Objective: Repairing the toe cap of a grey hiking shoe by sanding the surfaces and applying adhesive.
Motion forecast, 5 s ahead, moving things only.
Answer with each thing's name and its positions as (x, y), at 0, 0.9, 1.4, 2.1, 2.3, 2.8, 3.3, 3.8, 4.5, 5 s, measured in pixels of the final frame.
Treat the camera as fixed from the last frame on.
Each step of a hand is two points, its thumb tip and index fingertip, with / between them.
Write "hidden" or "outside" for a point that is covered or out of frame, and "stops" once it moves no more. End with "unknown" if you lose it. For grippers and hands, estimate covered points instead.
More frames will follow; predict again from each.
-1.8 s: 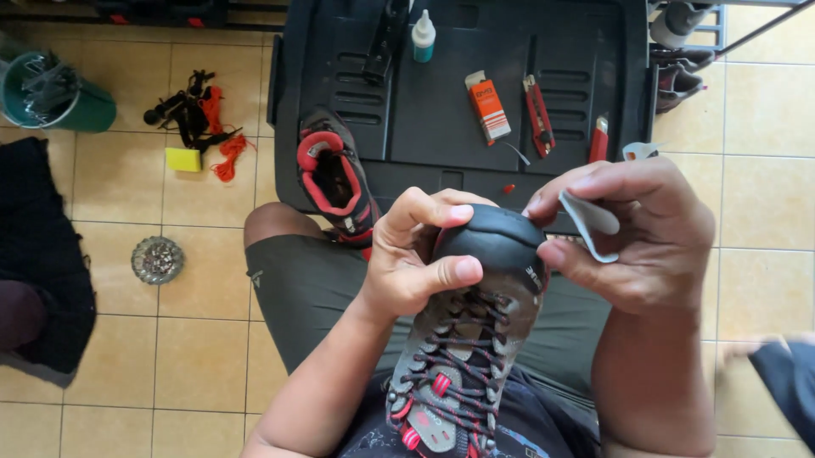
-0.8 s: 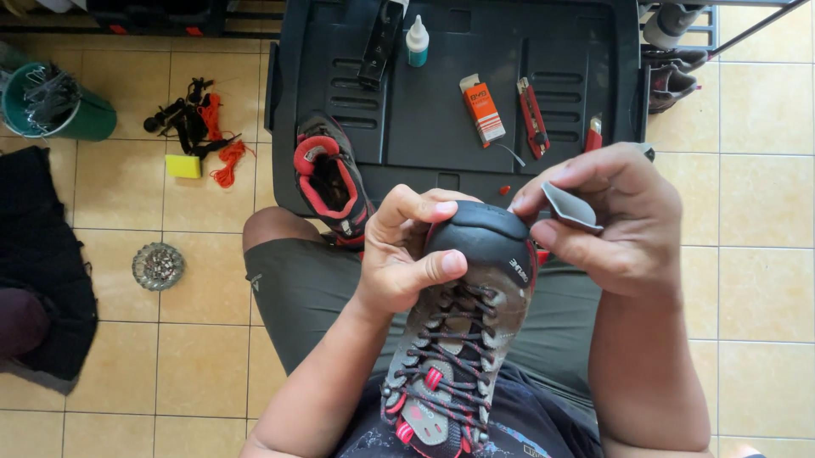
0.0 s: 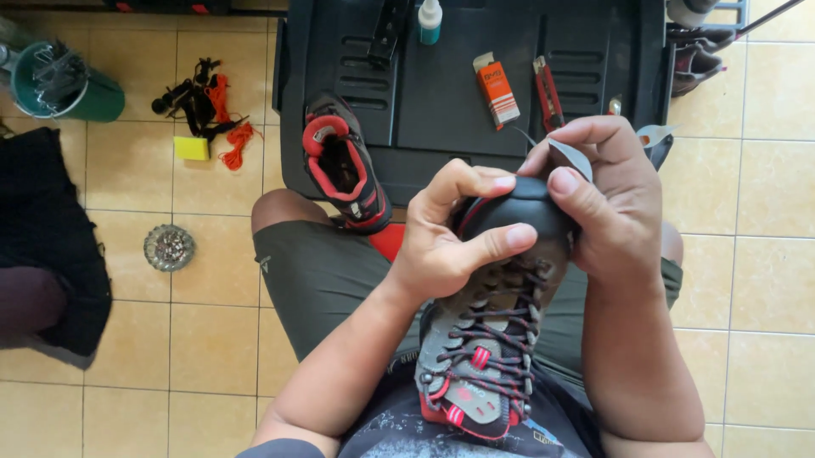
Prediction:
grey hiking shoe with red trim: (494, 305) (468, 276) (480, 265) (576, 346) (570, 342) (573, 343) (574, 345) (570, 343) (575, 327) (485, 226)
small piece of sandpaper: (572, 159) (533, 175) (551, 162) stops
left hand: (525, 239)/(504, 194) (499, 192)/(475, 145) (503, 179)/(462, 133) (485, 254)/(498, 247) (488, 265)/(493, 250) (499, 269)/(502, 254) (506, 269)/(499, 255) (500, 262)/(498, 246) (530, 319)/(505, 236) (411, 223)/(417, 212)
right hand: (558, 178)/(561, 141) (516, 180)/(536, 165) (482, 257)/(495, 149) (535, 295)/(507, 235) (519, 294)/(497, 252) (527, 297)/(507, 259) (524, 301)/(507, 263) (518, 289)/(500, 257) (554, 247)/(538, 218) (677, 304)/(562, 246)

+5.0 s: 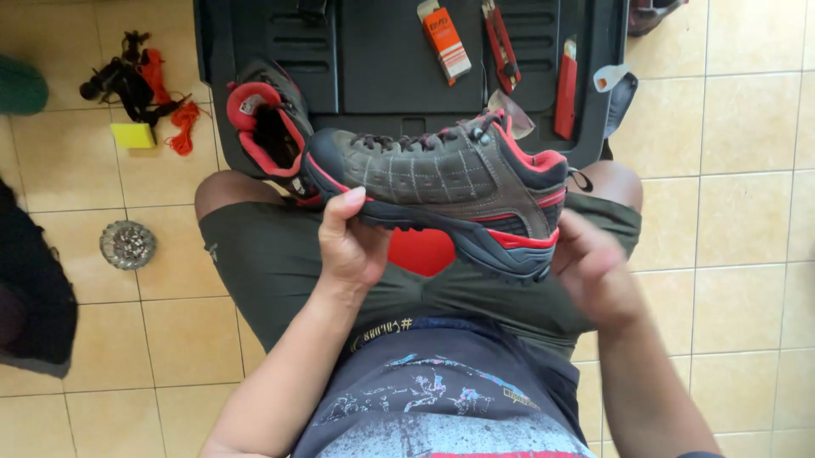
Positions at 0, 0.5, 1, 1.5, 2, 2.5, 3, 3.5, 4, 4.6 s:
grey hiking shoe with red trim: (439, 191) (504, 192) (486, 224) (472, 224) (469, 213) (450, 283) (441, 290) (445, 290) (449, 283) (453, 273)
left hand: (360, 195)/(367, 182) (383, 210)/(330, 168) (485, 270)/(470, 182) (477, 274)/(446, 198) (487, 258)/(429, 205) (446, 225)/(448, 198) (446, 242)/(449, 234) (444, 231)/(442, 238) (459, 218)/(445, 232) (462, 218)/(478, 199)
right hand: (627, 254)/(516, 204) (501, 249)/(580, 173) (546, 286)/(554, 177) (554, 238)/(529, 169) (548, 216)/(530, 171) (489, 203)/(480, 209) (469, 251)/(467, 236) (474, 236)/(470, 233) (485, 252)/(490, 231) (492, 234)/(487, 216)

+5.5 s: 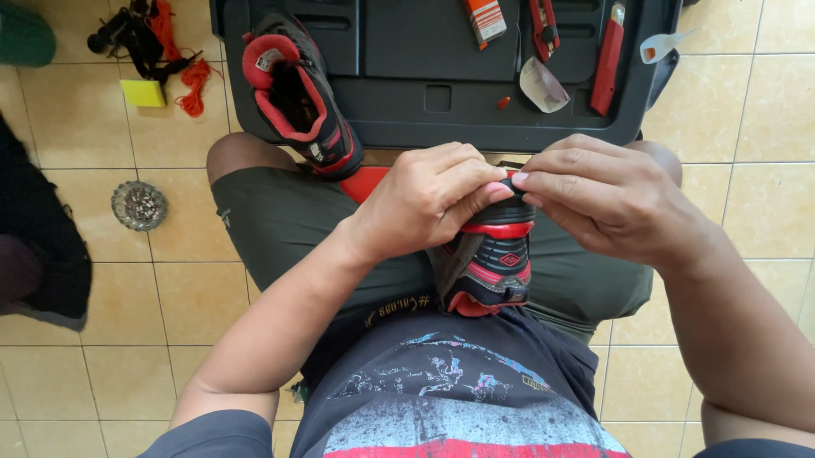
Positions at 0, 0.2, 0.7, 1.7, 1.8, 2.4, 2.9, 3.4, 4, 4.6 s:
grey hiking shoe with red trim: (488, 254) (488, 255) (489, 252) (474, 251) (474, 254) (465, 266) (468, 270) (465, 277) (475, 264) (472, 266)
small piece of sandpaper: (544, 85) (544, 85) (544, 85) (590, 65) (596, 103) (512, 234) (502, 241) (496, 239) (558, 231) (519, 226)
left hand: (503, 192)/(504, 179) (503, 192)/(502, 181) (512, 196)/(498, 178) (502, 190)/(486, 193) (501, 191)/(486, 194) (512, 199)/(475, 208) (519, 207)/(480, 215) (518, 207)/(496, 210) (505, 224)/(493, 197) (500, 198)/(488, 201)
right hand: (534, 199)/(519, 179) (538, 193)/(522, 180) (532, 196)/(517, 177) (592, 83)/(592, 67) (593, 110)/(593, 110) (530, 240)/(514, 216) (531, 242)/(501, 217) (515, 243)/(497, 222) (543, 235)/(549, 222) (527, 226)/(520, 220)

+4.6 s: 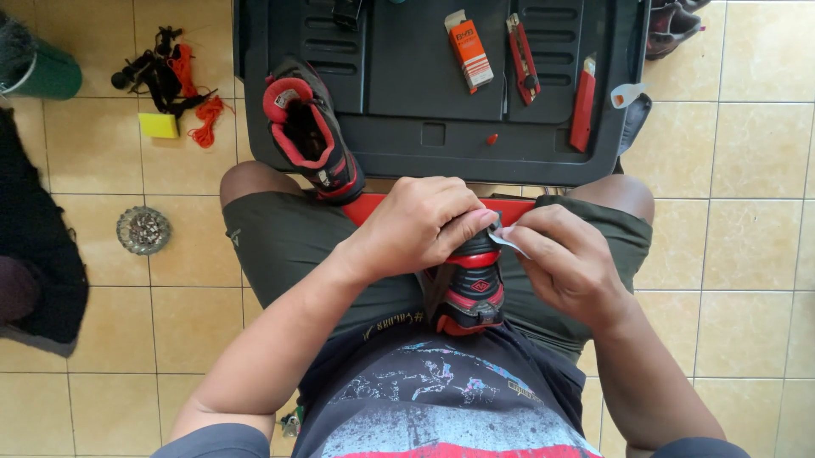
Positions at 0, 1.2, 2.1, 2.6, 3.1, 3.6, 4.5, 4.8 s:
small piece of sandpaper: (507, 242) (519, 252) (553, 252) (544, 253) (531, 257) (507, 252) (541, 228) (544, 221)
left hand: (490, 217)/(479, 221) (482, 228)/(486, 223) (492, 218)/(492, 221) (505, 214)/(493, 234) (511, 215)/(497, 238) (503, 210)/(487, 235) (489, 230)/(489, 207) (490, 211)/(483, 210)
right hand: (513, 241)/(507, 236) (529, 246)/(512, 243) (542, 255)/(550, 248) (536, 246)/(542, 246) (541, 253)/(541, 258) (526, 247)/(517, 248) (510, 223)/(534, 202) (513, 209)/(534, 197)

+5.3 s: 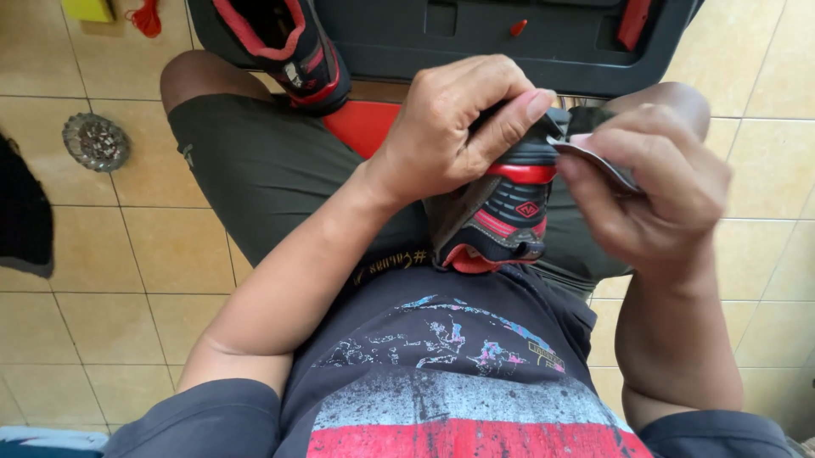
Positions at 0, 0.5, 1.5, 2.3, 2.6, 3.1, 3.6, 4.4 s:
grey hiking shoe with red trim: (499, 201) (504, 212) (501, 218) (501, 220) (503, 221) (492, 218) (497, 217) (502, 200)
small piece of sandpaper: (595, 164) (598, 169) (601, 163) (556, 168) (559, 168) (536, 175) (656, 62) (587, 31)
left hand: (542, 101)/(540, 110) (553, 121)/(546, 126) (562, 159)/(530, 129) (562, 136)/(539, 141) (565, 139)/(542, 144) (542, 148)/(557, 143) (536, 152)/(551, 136) (541, 133)/(543, 134)
right hand: (562, 153)/(586, 144) (576, 156)/(595, 153) (600, 168)/(614, 159) (592, 170)/(566, 161) (609, 166)/(568, 165) (588, 171)/(546, 174) (664, 66)/(650, 37) (672, 2)/outside

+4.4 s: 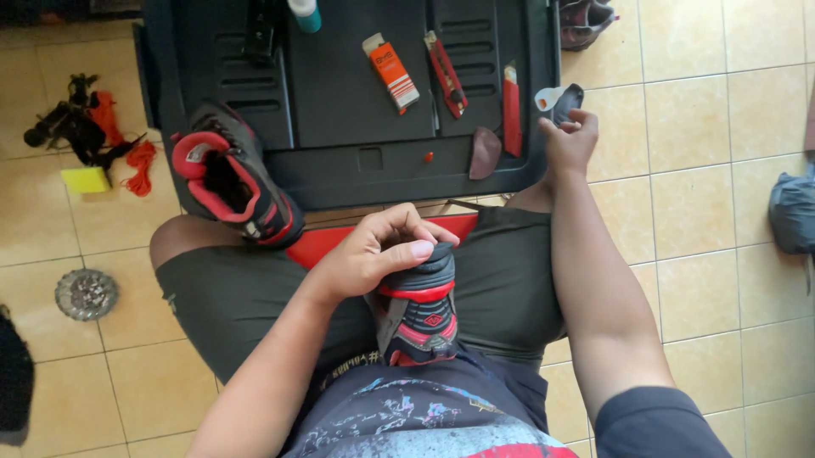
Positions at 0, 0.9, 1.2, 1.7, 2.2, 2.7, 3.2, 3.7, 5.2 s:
grey hiking shoe with red trim: (415, 303) (416, 303) (402, 313) (390, 319) (390, 323) stops
small white glue bottle with thin nozzle: (549, 98) (531, 150) (516, 240) (506, 273) (491, 278) (495, 283) (485, 289) (474, 292) (481, 307)
left hand: (429, 251)/(436, 248) (427, 264)/(431, 242) (413, 274)/(421, 245) (412, 272)/(413, 267) (430, 272)/(416, 275) (437, 270)/(406, 269) (439, 272)/(405, 267) (441, 272)/(402, 265) (426, 275)/(414, 276)
right hand: (540, 120)/(570, 112) (514, 164)/(526, 154) (517, 259)/(511, 219) (508, 284)/(512, 255) (490, 290)/(499, 261) (495, 291)/(503, 265) (485, 301)/(494, 275) (477, 305)/(485, 279) (483, 319)/(499, 300)

